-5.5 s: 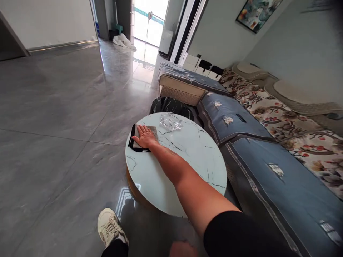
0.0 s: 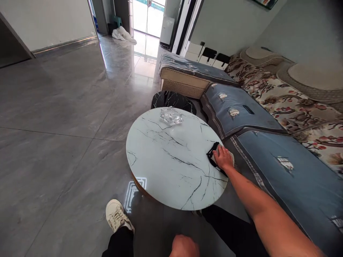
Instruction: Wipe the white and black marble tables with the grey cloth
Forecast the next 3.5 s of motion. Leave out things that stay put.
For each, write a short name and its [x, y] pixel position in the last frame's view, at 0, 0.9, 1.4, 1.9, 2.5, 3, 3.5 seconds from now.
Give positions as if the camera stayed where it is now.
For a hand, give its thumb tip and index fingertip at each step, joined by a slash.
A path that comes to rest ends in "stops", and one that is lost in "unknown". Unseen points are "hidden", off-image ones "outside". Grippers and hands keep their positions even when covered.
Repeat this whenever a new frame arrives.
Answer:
grey cloth with black trim: [220, 158] [134, 148] [156, 151] [221, 168] [171, 167] [140, 161] [196, 173]
right hand: [216, 152]/[220, 147] [117, 147]/[125, 135] [147, 151]/[149, 140] [213, 160]/[216, 154] [161, 165]/[165, 153] [125, 166]/[130, 150] [188, 173]/[188, 160]

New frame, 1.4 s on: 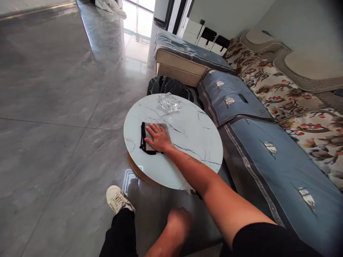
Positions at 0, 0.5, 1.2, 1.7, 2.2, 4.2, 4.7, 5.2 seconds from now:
grey cloth with black trim: [155, 138] [215, 152] [170, 153] [139, 148] [193, 158] [199, 175] [150, 159] [140, 152]
right hand: [145, 138]/[147, 127] [208, 146]/[211, 140] [160, 152]/[164, 140] [124, 153]/[128, 137] [186, 158]/[185, 146] [199, 183]/[192, 169] [139, 163]/[138, 148] [128, 158]/[131, 142]

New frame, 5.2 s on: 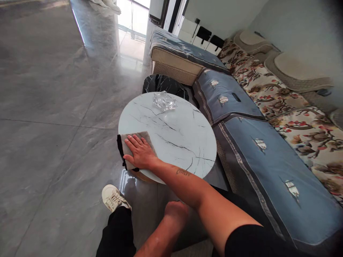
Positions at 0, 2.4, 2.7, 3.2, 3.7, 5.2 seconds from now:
grey cloth with black trim: [136, 150] [210, 140] [200, 135] [129, 126] [158, 126] [131, 122]
left hand: [184, 217]/[187, 217] [185, 225]/[185, 225] [186, 223]/[186, 221] unknown
right hand: [124, 157]/[126, 141] [208, 136]/[213, 133] [194, 129]/[200, 126] [118, 124]/[124, 114] [151, 126]/[154, 117] [121, 123]/[121, 115]

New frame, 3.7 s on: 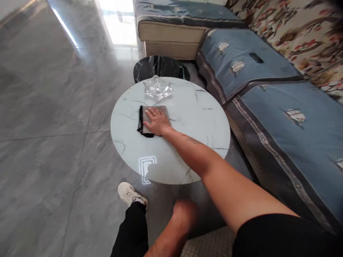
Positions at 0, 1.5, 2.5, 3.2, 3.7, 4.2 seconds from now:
grey cloth with black trim: [154, 121] [123, 122] [125, 156] [141, 168] [199, 165] [216, 134]
right hand: [145, 122]/[147, 111] [112, 126]/[112, 116] [124, 163]/[117, 157] [141, 185]/[129, 171] [202, 174]/[191, 162] [211, 133]/[210, 124]

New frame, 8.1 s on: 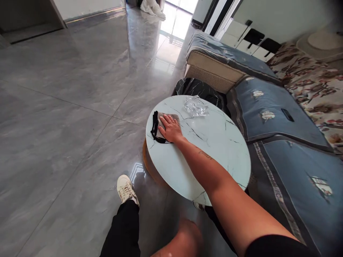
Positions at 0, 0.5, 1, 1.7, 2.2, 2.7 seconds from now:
grey cloth with black trim: [167, 128] [200, 135] [239, 162] [231, 187] [228, 186] [227, 187]
right hand: [160, 127]/[161, 117] [194, 133]/[195, 125] [233, 156]/[237, 150] [229, 184]/[235, 178] [227, 184]/[231, 178] [226, 185]/[232, 177]

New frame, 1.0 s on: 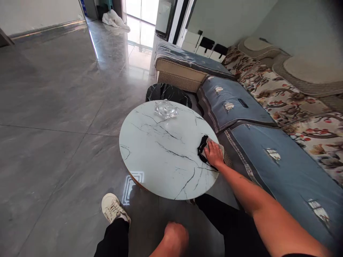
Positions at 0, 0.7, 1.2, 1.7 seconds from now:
grey cloth with black trim: [211, 152] [209, 176] [205, 176] [205, 177]
right hand: [206, 148]/[209, 142] [206, 174]/[211, 166] [204, 175]/[208, 167] [204, 175]/[208, 167]

